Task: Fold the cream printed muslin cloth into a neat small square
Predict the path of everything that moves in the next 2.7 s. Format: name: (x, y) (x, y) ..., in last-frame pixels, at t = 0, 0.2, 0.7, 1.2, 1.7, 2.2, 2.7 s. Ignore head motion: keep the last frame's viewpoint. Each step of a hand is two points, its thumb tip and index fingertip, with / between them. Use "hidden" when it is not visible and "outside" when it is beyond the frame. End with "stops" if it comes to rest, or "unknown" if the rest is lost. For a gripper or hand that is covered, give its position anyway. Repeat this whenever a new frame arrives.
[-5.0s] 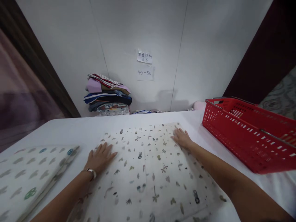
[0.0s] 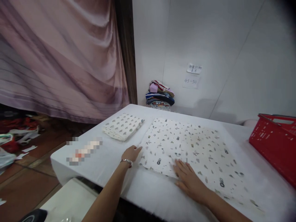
cream printed muslin cloth: (187, 150) (188, 149) (185, 147) (183, 147) (176, 144) (180, 147) (179, 146)
left hand: (141, 147)/(137, 149) (142, 140)/(141, 144) (143, 144)/(142, 144) (145, 146)/(146, 143) (144, 141)/(144, 145) (146, 136)/(146, 140) (146, 135)/(146, 137)
right hand: (177, 183)/(172, 165) (168, 185)/(164, 169) (157, 137)/(156, 138) (150, 125)/(153, 127) unknown

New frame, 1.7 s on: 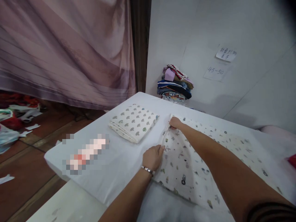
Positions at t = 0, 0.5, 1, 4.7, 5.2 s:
cream printed muslin cloth: (210, 160) (209, 160) (206, 159) (201, 157) (201, 158)
left hand: (163, 147)/(162, 150) (163, 139)/(162, 142) (163, 138)/(162, 139) (166, 139)/(166, 141) (167, 140)/(167, 140)

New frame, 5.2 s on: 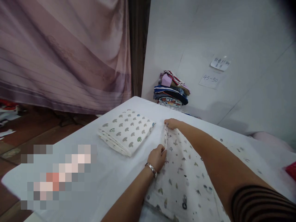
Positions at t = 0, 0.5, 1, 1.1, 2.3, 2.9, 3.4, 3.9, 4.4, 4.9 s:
cream printed muslin cloth: (203, 173) (205, 173) (205, 174) (205, 174) (204, 173) (203, 171) (201, 170) (199, 166) (201, 165) (205, 166)
left hand: (165, 151)/(165, 152) (167, 150)/(166, 152) (161, 150)/(163, 152) (161, 151)/(163, 153) (161, 155)/(158, 153) (158, 152)/(157, 152) (154, 151)/(154, 149) stops
right hand: (171, 127)/(165, 125) (172, 129)/(167, 129) (169, 130)/(168, 130) (169, 130)/(168, 130) (169, 128)/(166, 127) (167, 126)/(165, 126) (168, 125)/(164, 125) unknown

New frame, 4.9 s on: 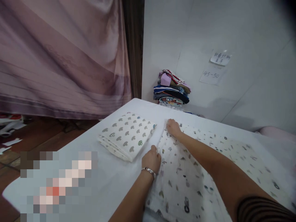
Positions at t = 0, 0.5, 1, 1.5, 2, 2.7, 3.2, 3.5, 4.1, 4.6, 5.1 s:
cream printed muslin cloth: (211, 168) (215, 171) (221, 175) (229, 179) (232, 180) (229, 179) (232, 179) (240, 187) (235, 185) (234, 186) (235, 190)
left hand: (157, 155)/(156, 152) (157, 154)/(155, 150) (158, 154)/(156, 151) (157, 156)/(154, 157) (155, 170)/(152, 164) (154, 169)/(150, 163) (156, 169)/(151, 168) (155, 183)/(148, 192) (150, 197)/(144, 190) (153, 194)/(145, 183) (168, 196)/(160, 176)
right hand: (168, 125)/(168, 121) (163, 136)/(165, 130) (161, 171)/(161, 156) (160, 201)/(159, 178) (158, 221)/(155, 194) (157, 187)/(155, 169) (162, 210)/(157, 188) outside/(159, 202) outside/(159, 212) outside/(171, 217) outside/(199, 220)

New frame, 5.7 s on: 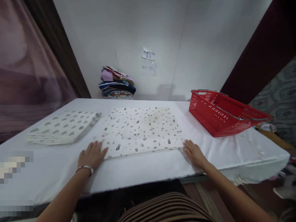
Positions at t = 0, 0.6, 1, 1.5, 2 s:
right hand: (184, 149)/(183, 143) (185, 142)/(189, 146) (185, 142)/(188, 143) (185, 139)/(186, 134) (177, 126)/(179, 129)

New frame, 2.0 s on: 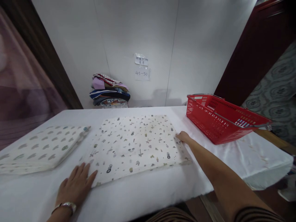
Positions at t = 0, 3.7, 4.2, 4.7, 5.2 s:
right hand: (175, 135)/(178, 138) (146, 121)/(148, 118) (160, 121)/(162, 118) (168, 139)/(170, 133) (168, 148)/(168, 140)

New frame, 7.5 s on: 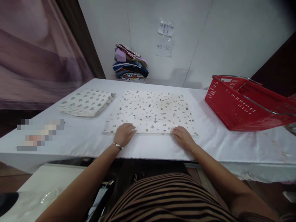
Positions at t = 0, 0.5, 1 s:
left hand: (135, 130)/(134, 128) (144, 133)/(145, 132) (142, 132)/(147, 131)

